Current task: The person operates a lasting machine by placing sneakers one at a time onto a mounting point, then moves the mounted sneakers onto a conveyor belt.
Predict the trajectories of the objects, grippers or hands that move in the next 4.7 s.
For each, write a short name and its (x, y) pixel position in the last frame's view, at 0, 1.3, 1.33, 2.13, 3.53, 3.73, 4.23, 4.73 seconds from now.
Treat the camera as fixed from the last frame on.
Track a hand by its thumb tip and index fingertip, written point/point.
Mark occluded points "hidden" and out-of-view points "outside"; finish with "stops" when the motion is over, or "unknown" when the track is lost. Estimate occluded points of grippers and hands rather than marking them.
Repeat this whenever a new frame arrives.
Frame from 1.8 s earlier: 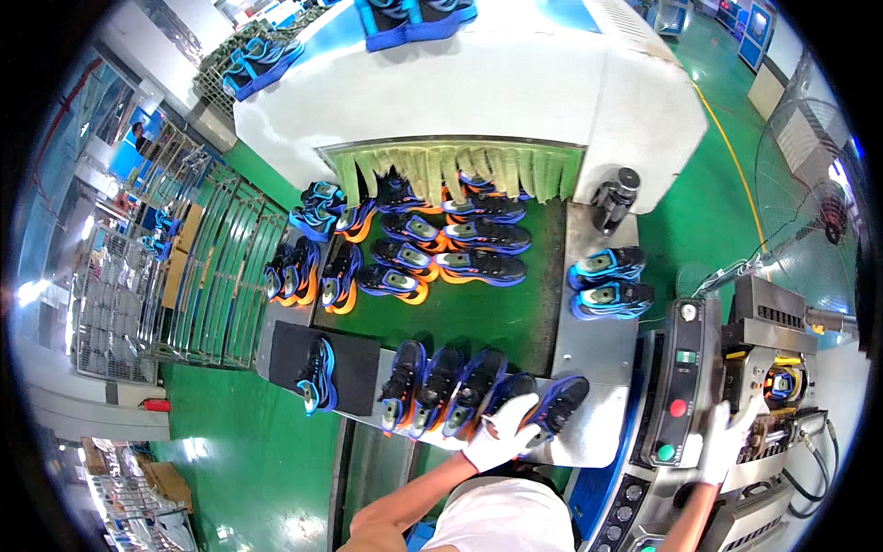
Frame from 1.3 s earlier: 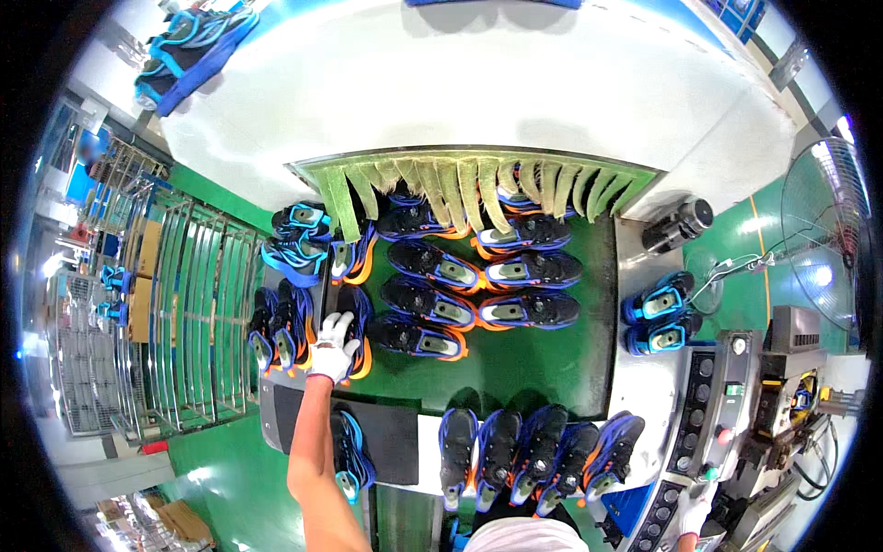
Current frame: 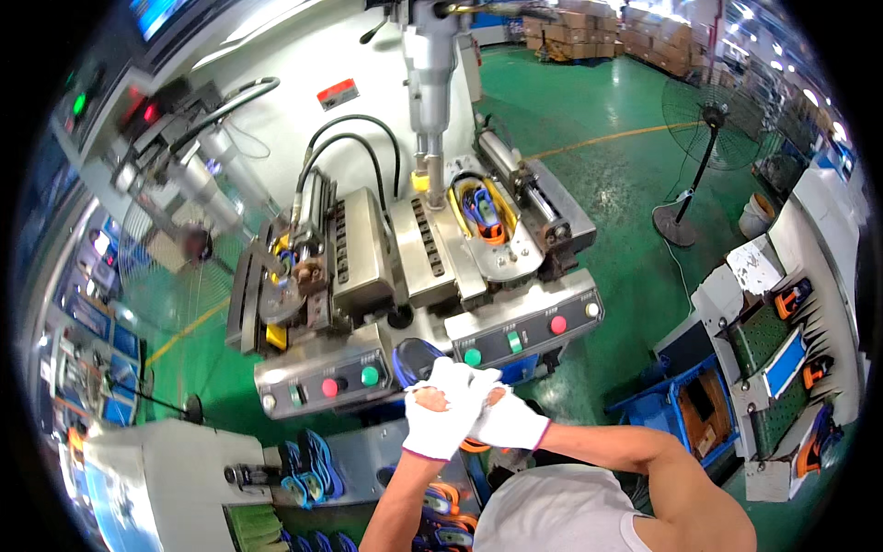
black sneaker with blue-orange sole: (425, 494) (425, 494) (425, 494) (408, 472) (768, 315) (763, 325) hidden hidden
black sneaker with blue-orange sole: (430, 379) (483, 217) (477, 220) (483, 183) stops
black sneaker with blue-orange sole: (481, 213) (444, 435) (439, 445) (425, 446) (785, 390) (788, 391) hidden hidden
black sneaker with blue-orange sole: (335, 548) (335, 548) (335, 548) (335, 548) (335, 548) (335, 548) (335, 548) (345, 530)
left hand: (482, 383)/(474, 380) (439, 471)/(409, 461) (437, 472)/(407, 465) (443, 465)/(422, 476) (765, 336)/(759, 308) (699, 380)/(698, 355) (321, 542)/(315, 545) (358, 535)/(338, 533)
right hand: (454, 418)/(453, 398) (477, 213)/(489, 209) (476, 212)/(487, 208) (466, 434)/(455, 404) (788, 385)/(793, 395) (759, 352)/(772, 341) (551, 409)/(546, 386) (457, 441)/(454, 425)

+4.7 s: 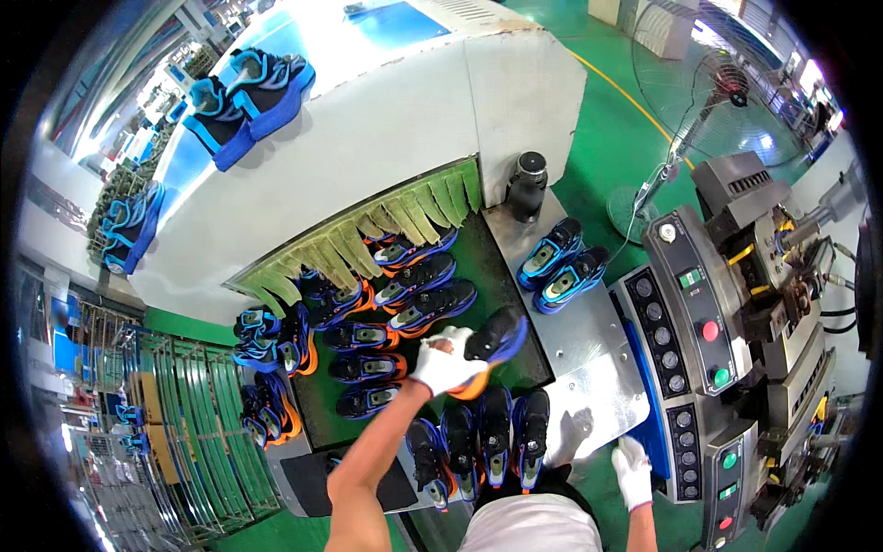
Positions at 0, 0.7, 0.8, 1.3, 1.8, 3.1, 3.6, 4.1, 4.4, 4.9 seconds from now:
black sneaker with blue-orange sole: (798, 257) (798, 257) (798, 257) (798, 257) (798, 257) (775, 247) (633, 351) (573, 387) (565, 399) (565, 399)
black sneaker with blue-orange sole: (486, 351) (742, 440) (758, 439) (763, 429) (773, 421) (759, 422) (752, 242) (774, 264) (773, 240) (773, 240)
left hand: (484, 370)/(470, 334) (680, 371)/(693, 337) (693, 359)/(704, 328) (701, 346)/(705, 315) (699, 338)/(702, 306) (767, 252)/(773, 229) (619, 371)/(614, 341) (593, 408)/(578, 385) (487, 408)/(466, 392) (308, 357)/(280, 340)
right hand: (615, 458)/(624, 445) (728, 483)/(731, 438) (739, 488)/(748, 445) (746, 470)/(751, 439) (757, 460)/(760, 433) (745, 455)/(749, 435) (758, 244)/(761, 247) (772, 247)/(768, 250) (704, 346)/(727, 316) (689, 412)/(701, 381)

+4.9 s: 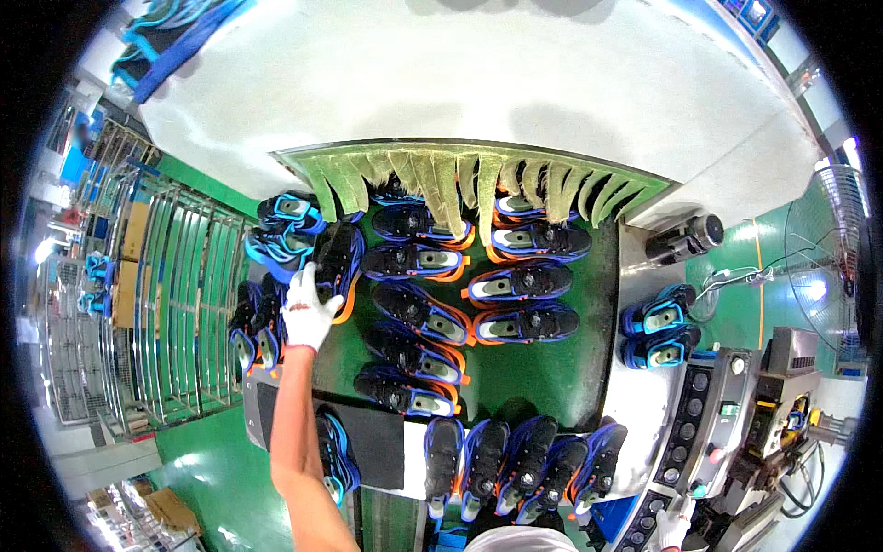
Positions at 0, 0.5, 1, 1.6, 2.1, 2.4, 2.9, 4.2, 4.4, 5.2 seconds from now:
black sneaker with blue-orange sole: (596, 465) (596, 465) (596, 465) (596, 465) (596, 465) (596, 465) (596, 465) outside outside hidden
black sneaker with blue-orange sole: outside outside outside outside outside outside (626, 475) outside outside hidden
black sneaker with blue-orange sole: (337, 269) (337, 303) (610, 450) outside outside (722, 548) outside outside outside hidden
left hand: (339, 300)/(312, 266) (330, 320)/(312, 300) (674, 490)/(678, 456) outside/(729, 540) (726, 551)/(731, 546) (679, 545)/(690, 529) (597, 490)/(600, 463) outside outside (598, 497)/(602, 480)
right hand: (671, 510)/(694, 491) (641, 502)/(669, 481) (622, 543)/(620, 530) outside outside (721, 550)/(719, 547) (717, 550)/(727, 551) outside outside outside

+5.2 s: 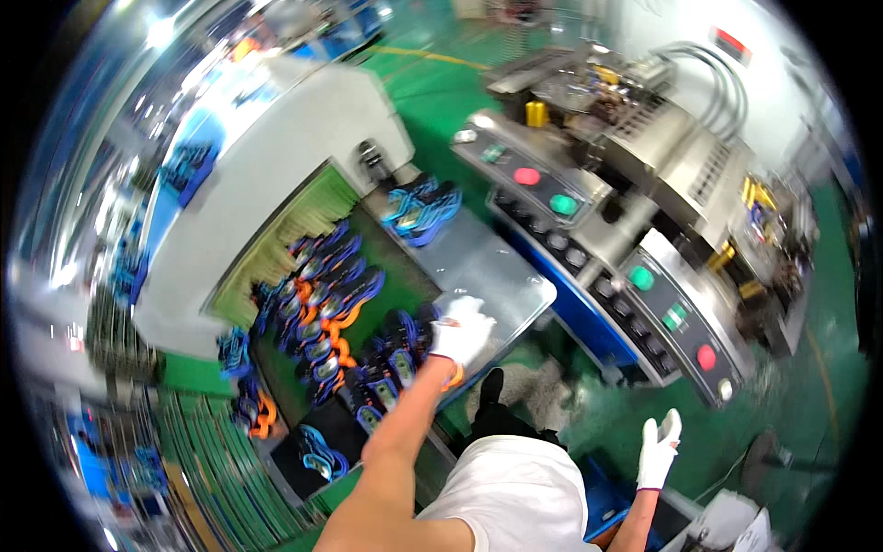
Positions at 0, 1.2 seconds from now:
black sneaker with blue-orange sole: (353, 295) (419, 272)
left hand: (492, 328)/(485, 315) (418, 264)/(414, 251)
right hand: (652, 428)/(675, 417) (415, 299)/(420, 274)

